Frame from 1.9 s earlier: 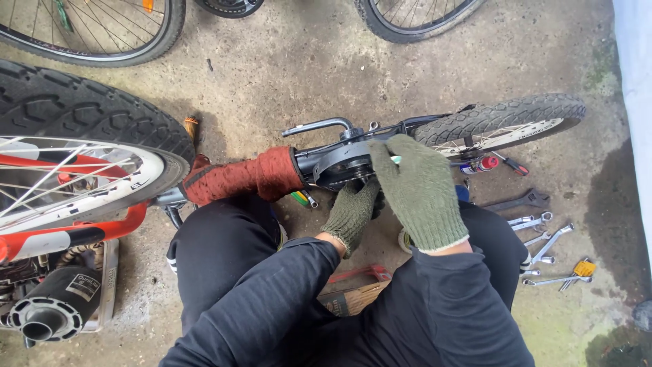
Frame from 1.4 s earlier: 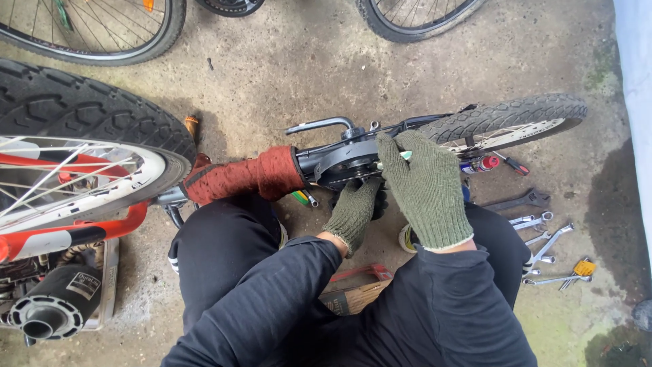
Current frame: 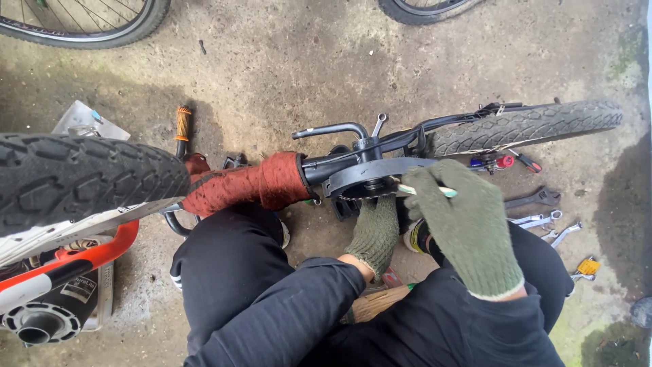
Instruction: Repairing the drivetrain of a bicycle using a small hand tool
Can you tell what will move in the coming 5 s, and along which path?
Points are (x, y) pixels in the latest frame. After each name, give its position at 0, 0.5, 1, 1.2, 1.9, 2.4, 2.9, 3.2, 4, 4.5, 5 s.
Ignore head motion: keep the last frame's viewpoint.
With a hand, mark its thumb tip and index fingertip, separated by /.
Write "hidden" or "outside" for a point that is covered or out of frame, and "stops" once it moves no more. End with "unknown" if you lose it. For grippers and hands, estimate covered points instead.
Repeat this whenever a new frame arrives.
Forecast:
white and green toothbrush: (416, 190) (410, 191) (418, 187) (436, 193) (402, 194) (415, 190) (418, 182) (435, 190) (429, 314) (375, 218) (393, 210)
upside-down black and red bicycle: (316, 172) (313, 170) (314, 171) (315, 171) (316, 174) (314, 172) (313, 173) (312, 182) (325, 210) (325, 210) (325, 204)
left hand: (396, 180)/(386, 191) (403, 196)/(390, 202) (389, 187)/(395, 200) (386, 189)/(391, 201) (386, 196)/(385, 204) (400, 187)/(392, 193) (412, 215)/(413, 196) (426, 262)/(415, 257) (380, 240)/(388, 241) (406, 250)/(394, 249) (366, 229)/(364, 206)
right hand: (406, 171)/(412, 173) (407, 180)/(413, 171) (386, 170)/(396, 173) (396, 173)/(397, 165) (440, 153)/(427, 186) (411, 162)/(393, 170) (421, 158)/(422, 130) (444, 177)/(463, 153) (425, 318)/(428, 280) (386, 252)/(389, 225) (378, 219)/(380, 224)

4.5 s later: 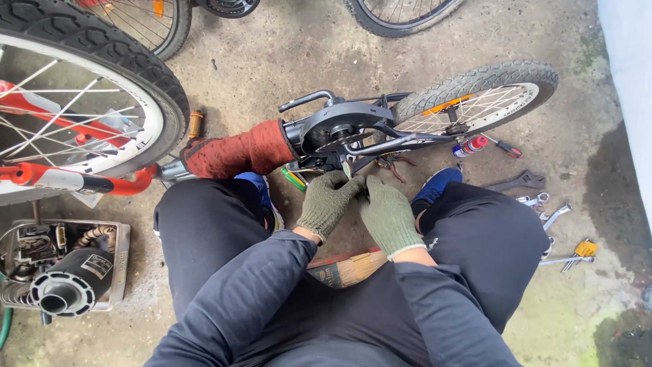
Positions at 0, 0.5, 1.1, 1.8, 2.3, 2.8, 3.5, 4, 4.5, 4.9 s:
white and green toothbrush: (350, 175) (365, 166) (379, 145) (373, 139) (338, 159) (331, 165) (339, 159) (377, 153) (399, 141) (393, 143)
upside-down black and red bicycle: (294, 139) (291, 131) (291, 131) (289, 132) (287, 132) (286, 130) (285, 129) (289, 130) stops
left hand: (364, 175)/(357, 180) (327, 154)/(325, 136) (326, 148)/(324, 143) (316, 137)/(311, 117) (314, 136)/(311, 114) (313, 131)/(312, 110) (318, 131)/(318, 104) (325, 134)/(321, 107) stops
right hand: (362, 204)/(364, 182) (352, 174)/(356, 181) (347, 145)/(345, 154) (343, 129)/(348, 151) (337, 171)/(337, 168) (327, 182)/(334, 166) (339, 171)/(344, 176) (384, 165)/(387, 167) (400, 158)/(400, 154) (391, 161)/(392, 161)

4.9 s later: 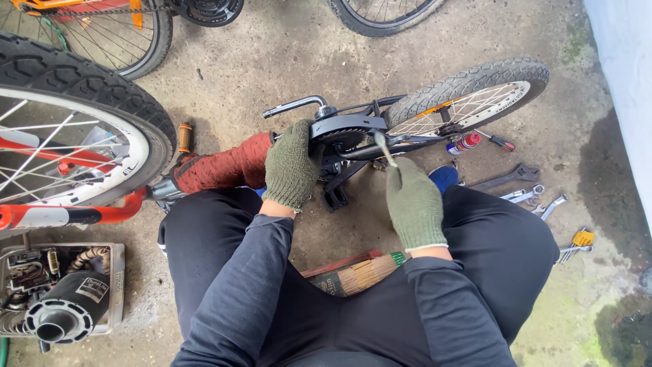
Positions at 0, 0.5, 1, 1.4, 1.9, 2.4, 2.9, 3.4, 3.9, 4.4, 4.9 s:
white and green toothbrush: (387, 153) (418, 145) (365, 165) (353, 168) (347, 155) (341, 162) (344, 161) (334, 163) (338, 159) (330, 154) (333, 155)
left hand: (322, 146)/(313, 124) (319, 146)/(311, 125) (338, 147)/(333, 111) (358, 148)/(361, 120) (343, 148)/(343, 129) (299, 164)/(292, 151) (296, 146)/(295, 144) (296, 152)/(296, 133) (308, 147)/(286, 119) (316, 145)/(300, 117) (317, 143)/(305, 117)
right hand: (387, 172)/(387, 171) (414, 160)/(413, 161) (369, 182)/(348, 195) (359, 179)/(337, 185) (344, 181)/(329, 185) (335, 180)/(331, 182) (341, 193)/(345, 185) (329, 185)/(329, 183) (326, 185)/(320, 184) (329, 184)/(317, 185) (330, 187)/(313, 189)

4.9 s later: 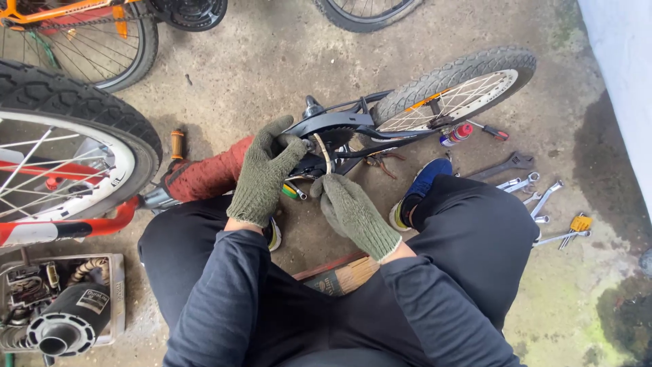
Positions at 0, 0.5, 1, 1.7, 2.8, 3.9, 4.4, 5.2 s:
white and green toothbrush: (326, 155) (328, 158) (328, 158) (334, 162) (328, 160) (334, 165) (335, 156) (339, 158)
bicycle crank with chainring: (326, 142) (323, 142) (322, 145) (323, 155) (319, 152) (332, 150) (334, 149) (339, 151)
left hand: (307, 144)/(294, 119) (305, 146)/(293, 122) (306, 144)/(298, 129) (311, 147)/(308, 143) (302, 157)/(308, 144) (329, 145)/(327, 127) stops
right hand: (324, 187)/(308, 190) (321, 190)/(299, 195) (333, 195)/(308, 203) (347, 181)/(330, 210) (318, 207)/(301, 231) (307, 204)/(298, 215) (312, 203)/(307, 208) (323, 193)/(328, 190)

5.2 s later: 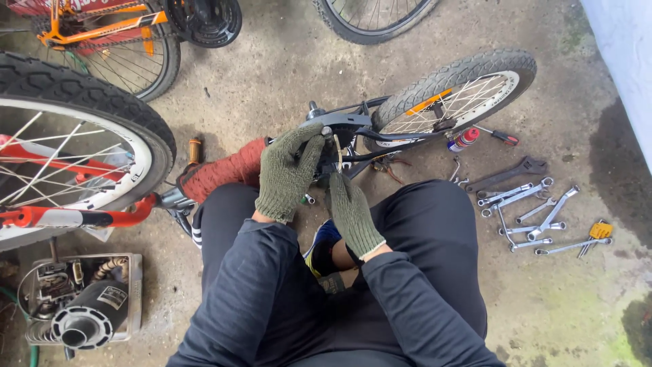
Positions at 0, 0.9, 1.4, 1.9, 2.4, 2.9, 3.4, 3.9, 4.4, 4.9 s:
white and green toothbrush: (339, 155) (340, 161) (343, 150) (346, 143) (346, 143) (345, 144) (353, 146) (354, 145) (352, 147) (358, 149)
left hand: (324, 136)/(325, 122) (322, 141)/(323, 123) (317, 131)/(322, 116) (331, 140)/(333, 126) (333, 142)/(327, 142) (337, 142)/(330, 142) (338, 142)/(335, 135) (335, 139)/(329, 136) (337, 141)/(333, 135) (337, 137)/(335, 133)
right hand: (324, 187)/(329, 186) (329, 182)/(324, 184) (332, 194)/(339, 174) (336, 179)/(351, 167) (340, 173)/(358, 161) (336, 170)/(350, 160) (347, 179)/(362, 165) (347, 183)/(360, 169) (345, 175)/(356, 163) (359, 177)/(370, 162)

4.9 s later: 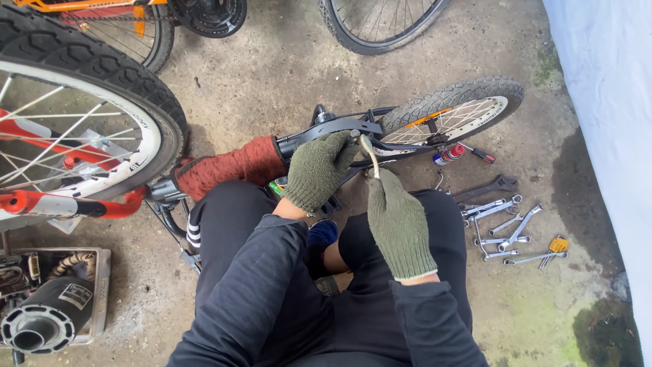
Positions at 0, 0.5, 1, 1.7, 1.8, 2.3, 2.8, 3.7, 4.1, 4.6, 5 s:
white and green toothbrush: (372, 157) (371, 149) (358, 153) (375, 149) (380, 145) (398, 146) (374, 138) (369, 136) (375, 155) (372, 149) (371, 144)
left hand: (354, 143)/(350, 139) (358, 147)/(352, 141) (359, 148)/(351, 146) (366, 133)/(359, 143) (374, 130)/(362, 148) (376, 138)/(365, 128) (371, 143)/(363, 136) (369, 141)/(363, 134) stops
right hand: (372, 184)/(382, 170) (368, 170)/(383, 159) (362, 182)/(375, 172) (373, 167)/(380, 163) (373, 162)/(384, 159) (395, 172)/(397, 160) (374, 168)/(379, 153) (371, 166)/(380, 148) (370, 181)/(377, 172) (371, 170)/(381, 164) (365, 170)/(377, 164)

